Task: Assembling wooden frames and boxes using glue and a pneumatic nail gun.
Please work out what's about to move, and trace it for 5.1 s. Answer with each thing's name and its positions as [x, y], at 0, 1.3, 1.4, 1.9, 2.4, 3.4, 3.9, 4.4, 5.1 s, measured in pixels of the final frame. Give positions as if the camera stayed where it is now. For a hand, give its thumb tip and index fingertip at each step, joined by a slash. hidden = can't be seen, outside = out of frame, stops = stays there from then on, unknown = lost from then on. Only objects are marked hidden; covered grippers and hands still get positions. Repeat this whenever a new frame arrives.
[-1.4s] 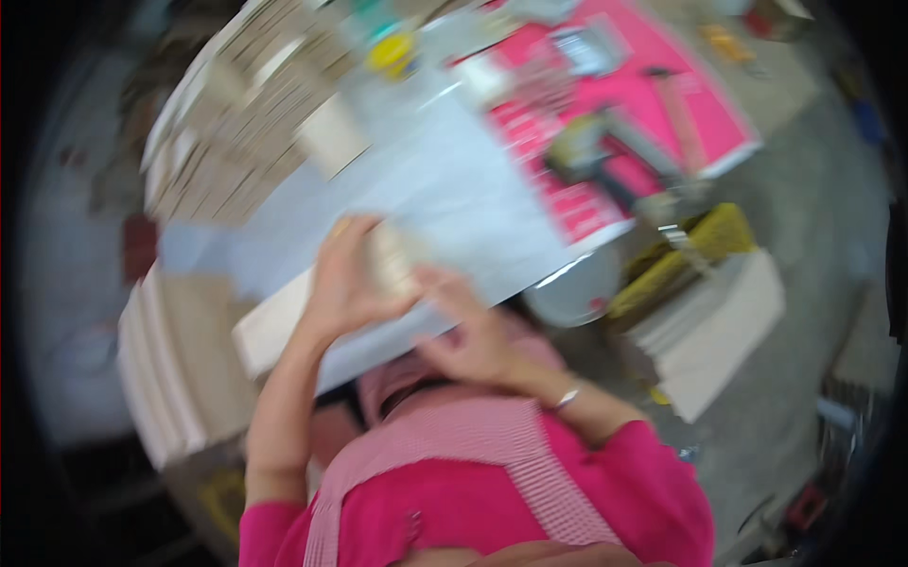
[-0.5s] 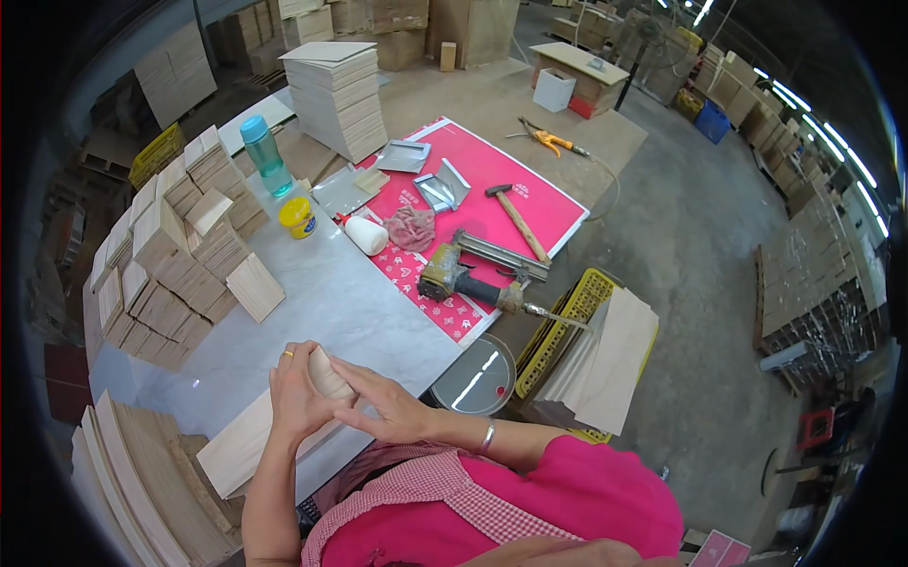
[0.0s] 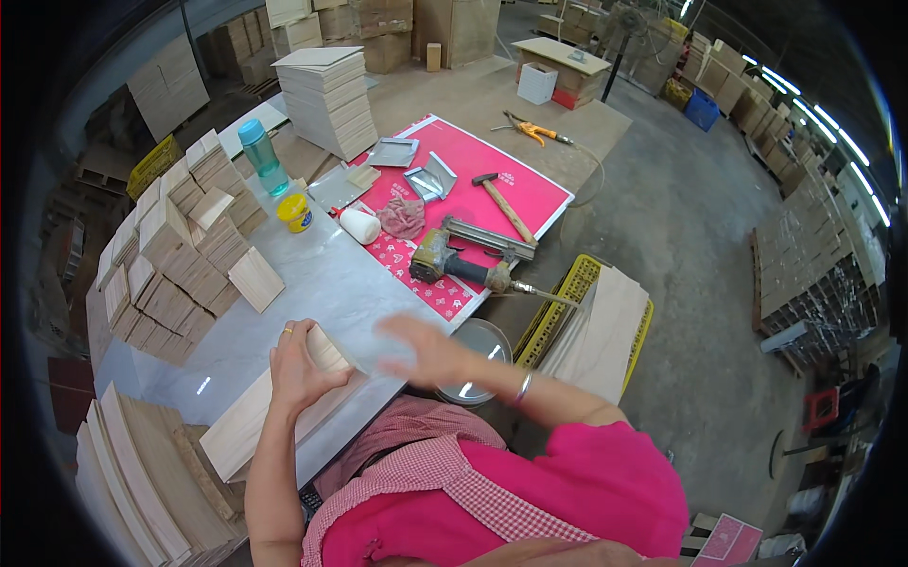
rectangular wooden box frame: [277, 404] [283, 405] [282, 405] [286, 406] [282, 407] [282, 412] [304, 381] [333, 369] [318, 383]
pneumatic nail gun: [461, 258] [385, 293] [387, 289] [373, 302] [366, 293] [331, 269] [417, 231] [408, 225] [306, 290]
left hand: [344, 374]/[312, 329] [361, 363]/[324, 318] [361, 363]/[324, 318] [363, 364]/[325, 320] [361, 361]/[321, 325] [360, 360]/[320, 333] [343, 400]/[317, 384] [377, 427]/[357, 406] [320, 408]/[267, 367]
right hand: [389, 360]/[383, 327] [420, 303]/[402, 275] [424, 299]/[402, 274] [405, 319]/[390, 291] [397, 311]/[382, 281] [362, 283]/[349, 260] [451, 237]/[430, 214] [438, 232]/[424, 209] [352, 286]/[326, 264]

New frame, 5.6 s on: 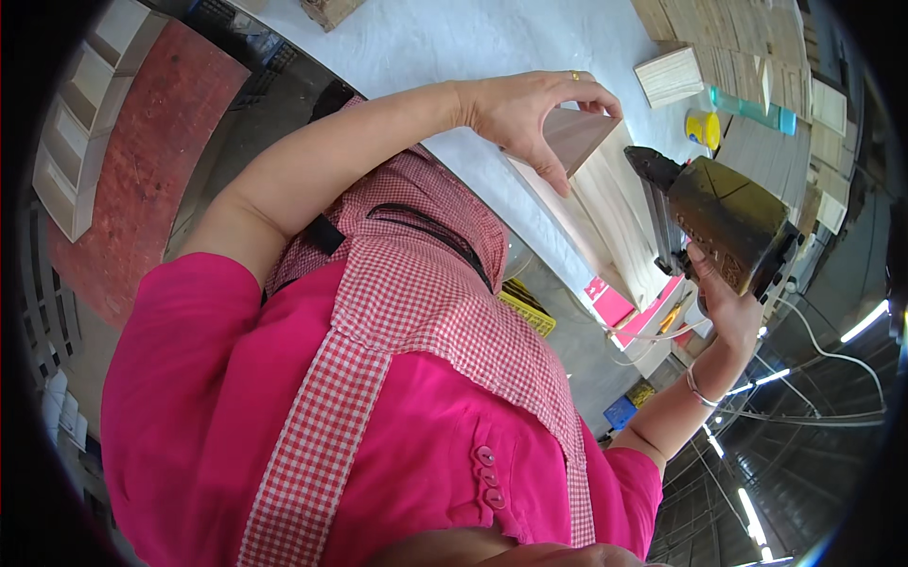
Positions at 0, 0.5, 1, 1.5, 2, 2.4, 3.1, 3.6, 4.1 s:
pneumatic nail gun: [719, 217] [721, 194] [721, 199] [725, 205] [726, 201] [725, 200] [729, 195] [719, 236] [696, 245]
left hand: [554, 187]/[617, 119] [555, 181]/[620, 118] [611, 122]/[593, 129] [616, 126]/[606, 138] [557, 194]/[618, 124] [554, 191]/[616, 123] [552, 192]/[617, 126] [557, 185]/[620, 117] [564, 184]/[622, 115]
right hand: [688, 255]/[715, 226] [686, 229]/[708, 199] [684, 236]/[706, 207] [684, 243]/[714, 215] [684, 238]/[709, 208] [688, 240]/[716, 205] [698, 232]/[720, 203] [684, 277]/[700, 248] [657, 289]/[678, 251]

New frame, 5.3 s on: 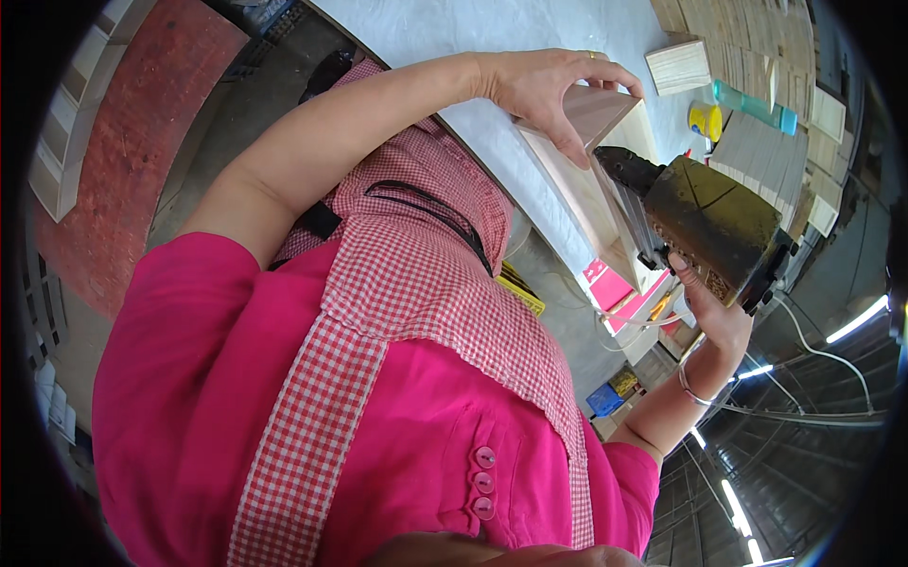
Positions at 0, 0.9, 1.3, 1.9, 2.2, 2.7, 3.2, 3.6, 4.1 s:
rectangular wooden box frame: hidden hidden [596, 191] [606, 195] [627, 176] [729, 122] [741, 102] [715, 78] [704, 79]
pneumatic nail gun: [702, 224] [702, 222] [705, 215] [732, 279] [701, 295] [648, 226] [629, 233] stops
wooden-handled hammer: [619, 305] [619, 305] [619, 305] [619, 305] [619, 305] [619, 305] [635, 286] [646, 279] [834, 326]
right hand: [667, 265]/[686, 233] [666, 268]/[684, 239] [668, 258]/[680, 234] [706, 285]/[707, 290] [690, 290]/[688, 292] [619, 230]/[637, 235] [617, 272]/[619, 281] [623, 279]/[622, 282] [744, 311]/[788, 303]

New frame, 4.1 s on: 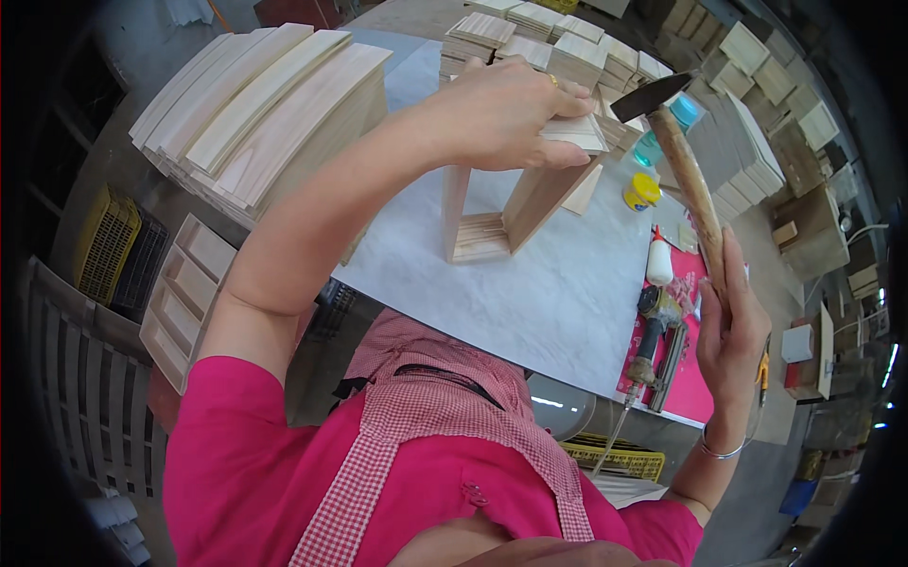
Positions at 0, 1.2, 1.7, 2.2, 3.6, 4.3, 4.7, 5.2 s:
rectangular wooden box frame: [511, 191] [486, 253] [490, 273] [495, 277] [494, 267] stops
wooden-handled hammer: [688, 177] [722, 391] [712, 390] stops
white glue bottle with red nozzle: [658, 261] [658, 261] [658, 261] [658, 261] [642, 252] [488, 288] [491, 276] [495, 237]
left hand: [575, 161]/[578, 104] [415, 198]/[421, 129] [408, 231]/[404, 219] [418, 214]/[418, 206] [478, 327]/[464, 327] [426, 336]/[417, 336] [421, 330]/[419, 329] [418, 331]/[418, 330]
right hand: [709, 288]/[722, 230] [714, 397]/[712, 407] [683, 303]/[691, 303] [659, 292]/[675, 286] [638, 259]/[661, 252] [463, 299]/[494, 260] [466, 281]/[496, 250] [472, 237]/[504, 214]

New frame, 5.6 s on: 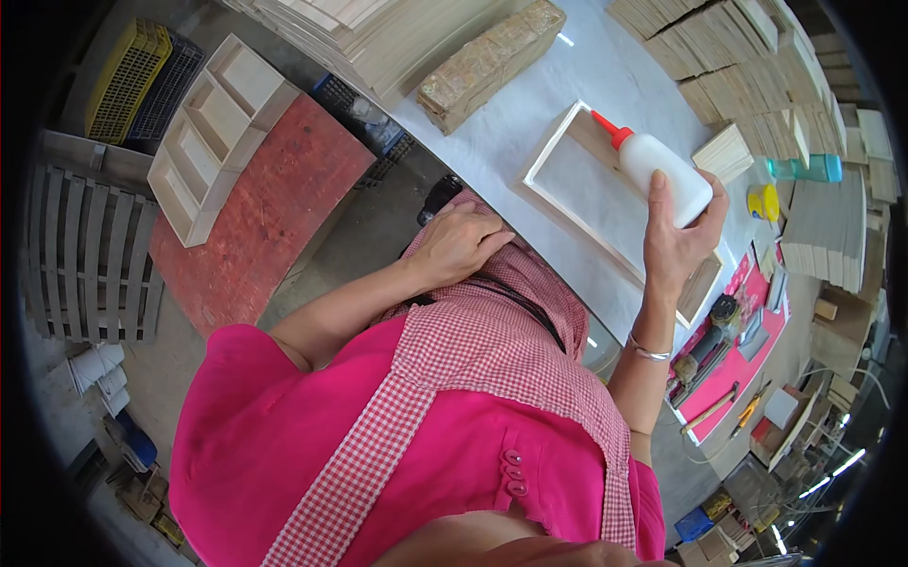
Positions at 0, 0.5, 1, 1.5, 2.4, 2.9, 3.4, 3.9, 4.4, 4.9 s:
white glue bottle with red nozzle: [661, 176] [705, 239] [730, 292] [740, 320] [714, 382] [631, 264] [642, 280] [683, 344] [699, 381] [707, 379]
left hand: [507, 239]/[500, 235] [517, 244]/[500, 243] [522, 251]/[512, 245] [522, 256]/[511, 250] [527, 260]/[509, 257] [489, 233]/[479, 234] [478, 233]/[478, 228] [486, 238]/[488, 231] [496, 243]/[493, 236] [493, 242]/[486, 242]
right hand: [659, 172]/[694, 171] [705, 235]/[729, 239] [731, 288]/[750, 297] [741, 315]/[756, 326] [717, 376]/[734, 379] [635, 263]/[667, 249] [639, 275]/[674, 264] [681, 339]/[705, 336] [698, 377]/[714, 380] [708, 378]/[720, 383]

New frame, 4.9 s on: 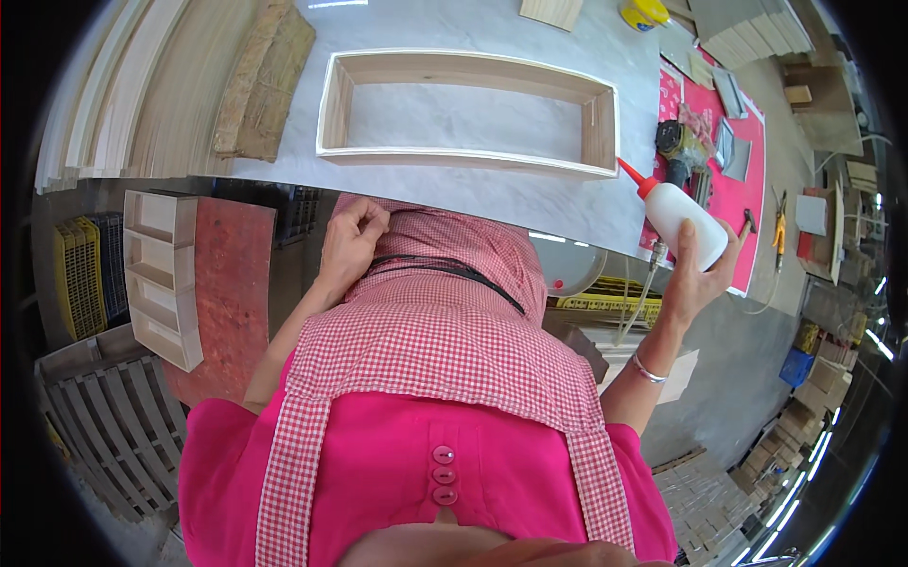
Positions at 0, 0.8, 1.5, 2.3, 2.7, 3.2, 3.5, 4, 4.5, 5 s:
white glue bottle with red nozzle: [682, 223] [671, 87] [675, 95] [675, 95] [675, 95] [675, 95] [675, 95] [675, 95] hidden hidden
pink checkered rag: [697, 128] [691, 117] [687, 111] [710, 115] stops
thin plywood panel: [672, 376] [672, 376] [672, 376] [646, 381] [645, 378] [653, 377] [669, 371] [448, 167] [421, 84] [422, 106]
left hand: [384, 216]/[382, 220] [321, 215]/[327, 227] [296, 196]/[302, 203] [325, 188]/[329, 199] [308, 194]/[311, 207] [308, 192]/[315, 200] [330, 221]/[327, 221] [386, 182]/[410, 172] [285, 148]/[300, 143] [337, 158]/[326, 146]
right hand: [689, 220]/[711, 218] [671, 86]/[687, 100] [697, 111]/[700, 114] [629, 360]/[636, 391] [631, 378]/[636, 402] [646, 345]/[642, 371] [655, 354]/[665, 376] [568, 255]/[549, 140] [587, 151]/[569, 38] [578, 149]/[563, 48]

